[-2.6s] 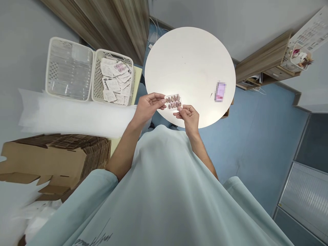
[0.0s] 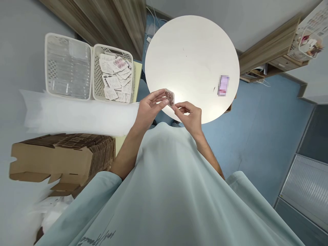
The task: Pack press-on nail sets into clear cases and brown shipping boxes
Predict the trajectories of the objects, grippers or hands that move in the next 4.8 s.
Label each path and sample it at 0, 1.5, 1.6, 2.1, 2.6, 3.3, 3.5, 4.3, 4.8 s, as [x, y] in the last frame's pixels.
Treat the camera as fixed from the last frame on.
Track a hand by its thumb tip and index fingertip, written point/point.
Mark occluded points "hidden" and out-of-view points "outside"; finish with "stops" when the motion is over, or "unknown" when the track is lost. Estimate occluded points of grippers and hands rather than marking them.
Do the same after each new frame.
white card of dark pink press-on nails: [170, 98] [168, 100] [168, 101] [167, 103] [172, 104] [172, 101] [172, 101] [181, 100] [183, 104]
left hand: [171, 101]/[166, 91] [169, 102]/[164, 94] [166, 100]/[161, 97] [159, 94]/[162, 105] [171, 107]/[164, 101] [176, 110]/[176, 101] [180, 111]/[172, 96] [191, 110]/[181, 96] [190, 105]/[183, 106]
right hand: [171, 105]/[173, 108] [170, 106]/[173, 109] [173, 105]/[176, 108] [175, 107]/[174, 110] [178, 102]/[178, 97] [180, 99]/[179, 98] [176, 103]/[178, 105] [193, 98]/[190, 101] [195, 100]/[191, 101]

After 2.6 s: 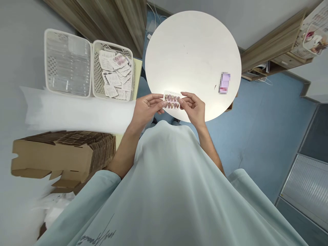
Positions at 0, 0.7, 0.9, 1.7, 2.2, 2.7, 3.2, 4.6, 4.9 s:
white card of dark pink press-on nails: [172, 101] [172, 98] [172, 98] [181, 98] [183, 101] [170, 100] hidden hidden [170, 99]
small clear hinged plastic case: [76, 46] [76, 46] [76, 46] [76, 46] [76, 46] [76, 46] [76, 46] [79, 47] [131, 78]
left hand: [171, 103]/[164, 98] [176, 107]/[175, 98] [180, 108]/[171, 93] [191, 107]/[181, 93] [191, 102]/[184, 104] [167, 104]/[165, 100] [128, 102]/[128, 98] [95, 58]/[68, 40] [134, 86]/[128, 69]
right hand: [178, 98]/[178, 94] [180, 96]/[179, 95] [176, 99]/[178, 101] [193, 94]/[190, 98] [195, 97]/[191, 98] [174, 99]/[176, 96] [158, 97]/[160, 95] [134, 94]/[141, 95] [136, 84]/[144, 78]

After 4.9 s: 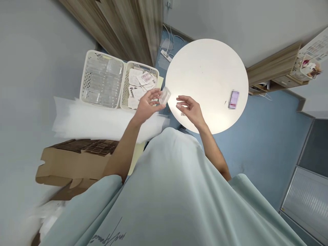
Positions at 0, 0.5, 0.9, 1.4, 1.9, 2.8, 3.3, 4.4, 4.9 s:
small clear hinged plastic case: [165, 96] [209, 114] [225, 119] [225, 120] [216, 120] [214, 122] [212, 123] [207, 123] [212, 119]
left hand: [167, 104]/[161, 88] [212, 124]/[203, 108] [227, 131]/[217, 112] [226, 134]/[218, 113] [219, 133]/[216, 112] [216, 135]/[213, 118] [215, 132]/[211, 117] [214, 125]/[206, 122] [211, 132]/[204, 109]
right hand: [175, 105]/[176, 97] [211, 120]/[206, 103] [225, 126]/[221, 108] [225, 129]/[221, 109] [215, 130]/[213, 108] [214, 131]/[210, 112] [210, 134]/[206, 114] [202, 140]/[206, 113] [214, 128]/[213, 108]

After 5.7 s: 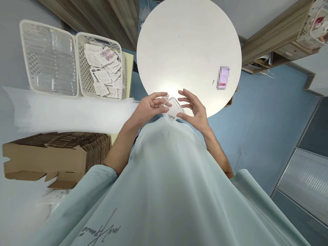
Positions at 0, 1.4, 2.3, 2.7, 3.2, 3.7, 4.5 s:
white card of dark pink press-on nails: [166, 97] hidden hidden hidden [165, 97] [166, 98] [179, 104]
small clear hinged plastic case: [173, 109] [174, 97] [169, 103] [167, 98] [148, 102] [146, 103] [176, 99]
left hand: [172, 108]/[168, 95] [181, 107]/[174, 80] [172, 110]/[171, 94] [162, 107]/[163, 93] [147, 105]/[143, 95] [145, 108]/[141, 97] [174, 98]/[173, 91]
right hand: [174, 115]/[178, 88] [179, 103]/[174, 96] [173, 111]/[169, 98] [173, 91]/[173, 96] [165, 96]/[168, 90] [166, 98]/[168, 96] [182, 103]/[183, 103]

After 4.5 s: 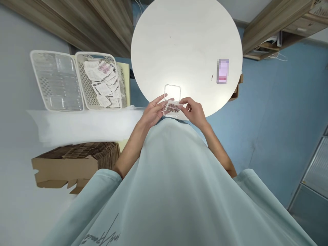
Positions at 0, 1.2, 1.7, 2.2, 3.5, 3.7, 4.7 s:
white card of dark pink press-on nails: [174, 107] [171, 114] [170, 112] [170, 104] [158, 100] [155, 99] [156, 99]
small clear hinged plastic case: [172, 102] [172, 107] [170, 110] [170, 105] [158, 99] [155, 99] [155, 98]
left hand: [168, 101]/[168, 93] [166, 107]/[167, 98] [160, 99]/[166, 96] [162, 100]/[165, 91] [153, 104]/[150, 93] [152, 102]/[148, 94] [151, 108]/[149, 102]
right hand: [176, 105]/[179, 105] [178, 87]/[178, 93] [177, 101]/[176, 101] [174, 113]/[177, 99] [160, 104]/[164, 95] [156, 102]/[160, 96] [165, 104]/[165, 101]

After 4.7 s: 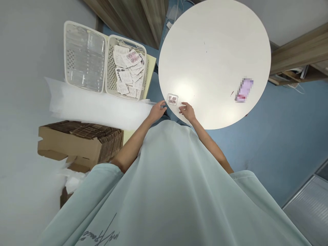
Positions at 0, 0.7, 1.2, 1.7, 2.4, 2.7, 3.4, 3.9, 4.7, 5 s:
white card of dark pink press-on nails: [173, 100] [173, 100] [173, 100] [173, 100] hidden hidden hidden [174, 99] [181, 100] [192, 106]
small clear hinged plastic case: [173, 100] [173, 100] [173, 100] [173, 100] [173, 100] [173, 100] [173, 100] [174, 99] [181, 100] [192, 106]
white foam wrapping sheet: hidden [133, 112] [133, 112] [133, 112] [142, 117] [178, 106] [196, 104] [194, 99] stops
left hand: [166, 108]/[165, 101] [143, 125]/[139, 119] [133, 114]/[124, 105] [130, 113]/[132, 110] [153, 125]/[156, 123] [172, 111]/[156, 98] [185, 100]/[185, 95] [173, 98]/[175, 94] [178, 106]/[179, 97] [188, 111]/[191, 102]
right hand: [180, 107]/[180, 103] [171, 113]/[170, 110] [156, 120]/[159, 117] [145, 119]/[150, 116] [151, 112]/[160, 113] [199, 105]/[198, 103] [210, 111]/[208, 113] [206, 108]/[207, 112] [206, 110]/[206, 112] [207, 110]/[207, 112]

